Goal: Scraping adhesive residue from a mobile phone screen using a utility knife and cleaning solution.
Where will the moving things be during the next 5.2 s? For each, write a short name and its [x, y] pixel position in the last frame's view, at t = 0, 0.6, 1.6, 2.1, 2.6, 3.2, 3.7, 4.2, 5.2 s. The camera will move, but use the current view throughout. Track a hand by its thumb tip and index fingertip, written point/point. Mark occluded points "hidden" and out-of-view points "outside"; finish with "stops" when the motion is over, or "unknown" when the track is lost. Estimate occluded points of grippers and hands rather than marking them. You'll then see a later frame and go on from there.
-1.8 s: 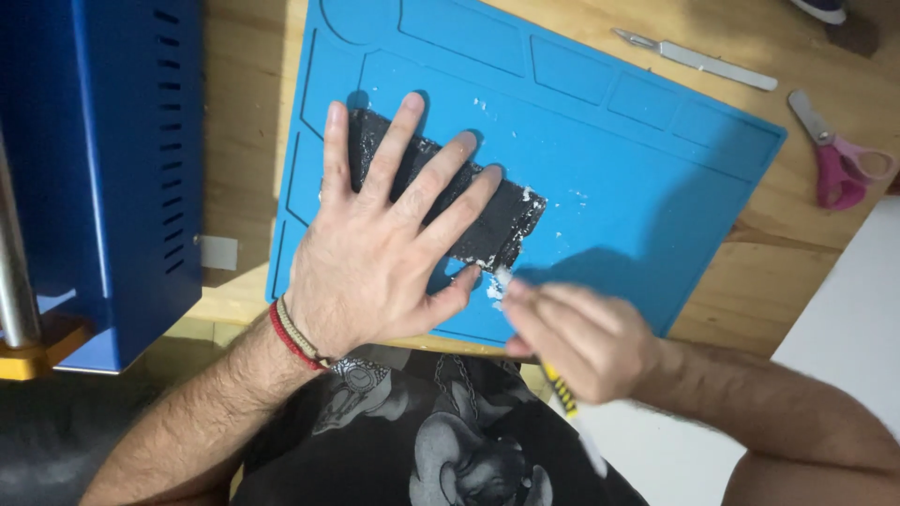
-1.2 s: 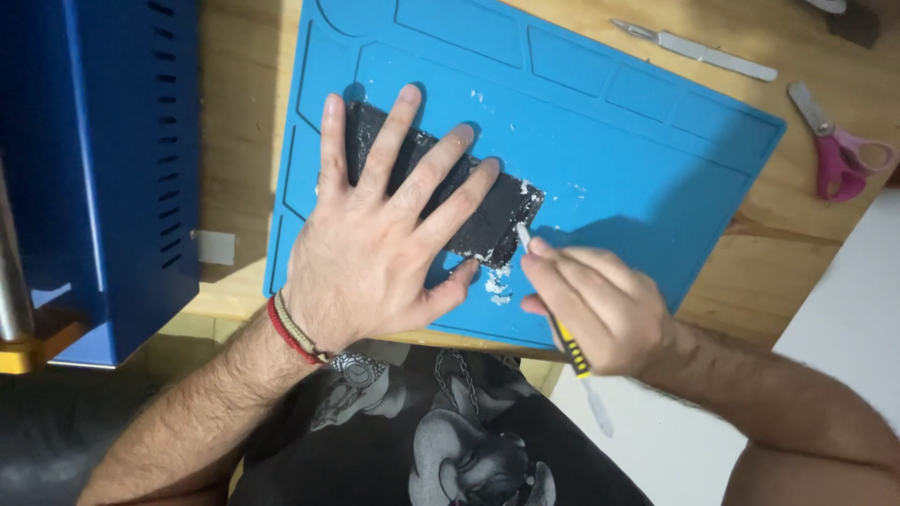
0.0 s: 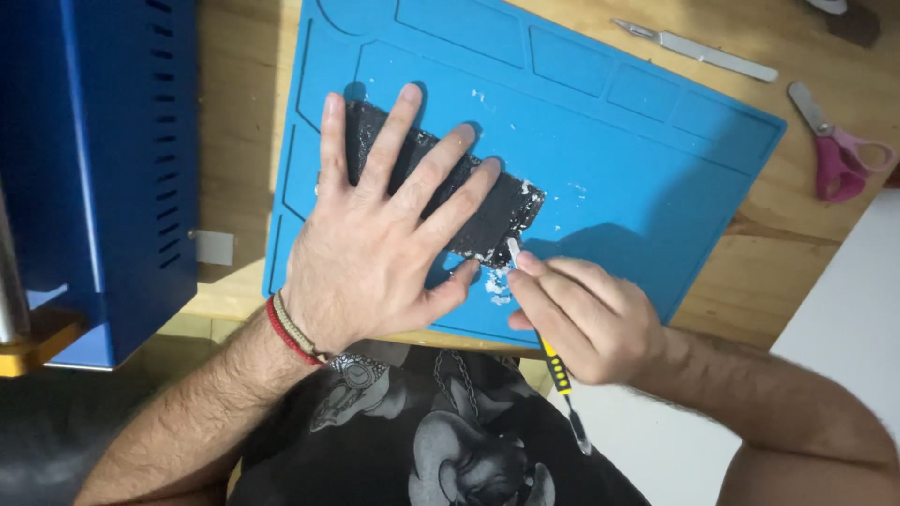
yellow and black metal scraper tool: [548, 347] [542, 375] [546, 366] [544, 362] [573, 310] [579, 324] [580, 324] [578, 319] [572, 340]
right hand: [511, 326]/[515, 276] [501, 330]/[510, 284] [504, 327]/[509, 280] [500, 319]/[508, 274] [530, 265]/[538, 233] [533, 283]/[541, 248] [539, 288]/[535, 254] [526, 284]/[534, 257] [530, 297]/[533, 260]

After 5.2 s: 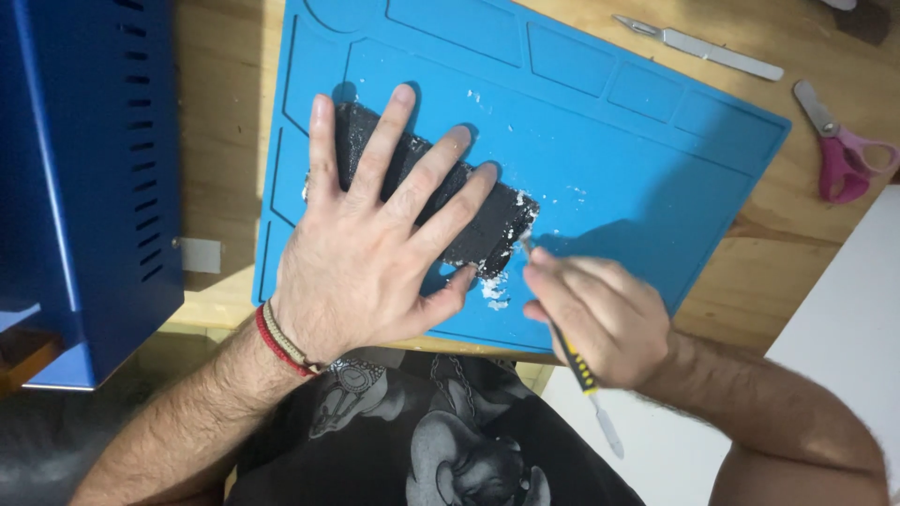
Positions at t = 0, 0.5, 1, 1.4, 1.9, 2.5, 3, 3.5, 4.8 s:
yellow and black metal scraper tool: [570, 350] [591, 349] [686, 184] [672, 207] [659, 211] [679, 191] [676, 196] [664, 196] [721, 242]
right hand: [527, 305]/[529, 267] [552, 301]/[544, 270] [569, 192]/[593, 191] [557, 207]/[581, 207] [554, 203]/[574, 205] [558, 194]/[574, 199] [557, 194]/[575, 199] [559, 195]/[580, 197] [561, 195]/[558, 179]

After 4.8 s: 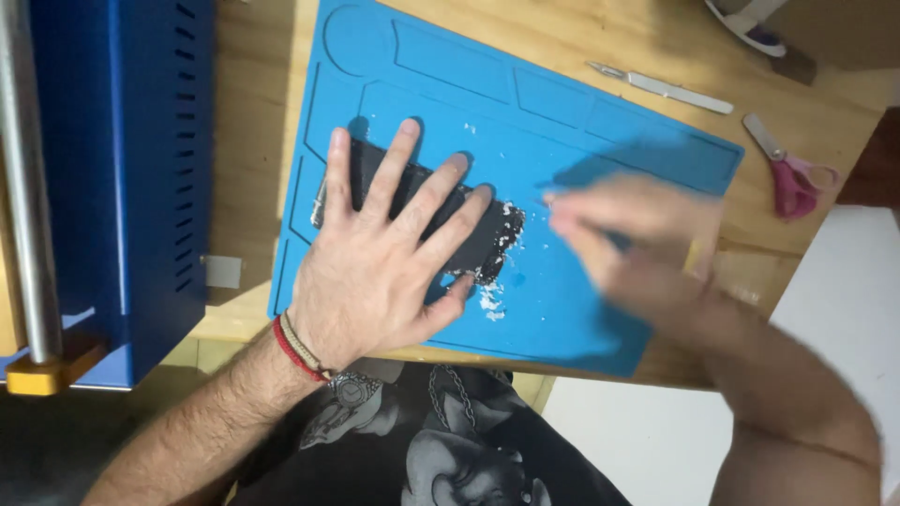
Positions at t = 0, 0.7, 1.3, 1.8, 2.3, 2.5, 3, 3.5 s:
yellow and black metal scraper tool: [686, 250] [559, 329] [563, 314] [564, 316] [572, 306] [569, 317] [547, 340] [532, 333]
right hand: [547, 213]/[544, 199] [512, 276]/[515, 250] [516, 263]/[517, 240] [516, 259]/[515, 241] [522, 251]/[518, 237] [519, 262]/[517, 247] [510, 281]/[513, 257] [502, 275]/[506, 250]

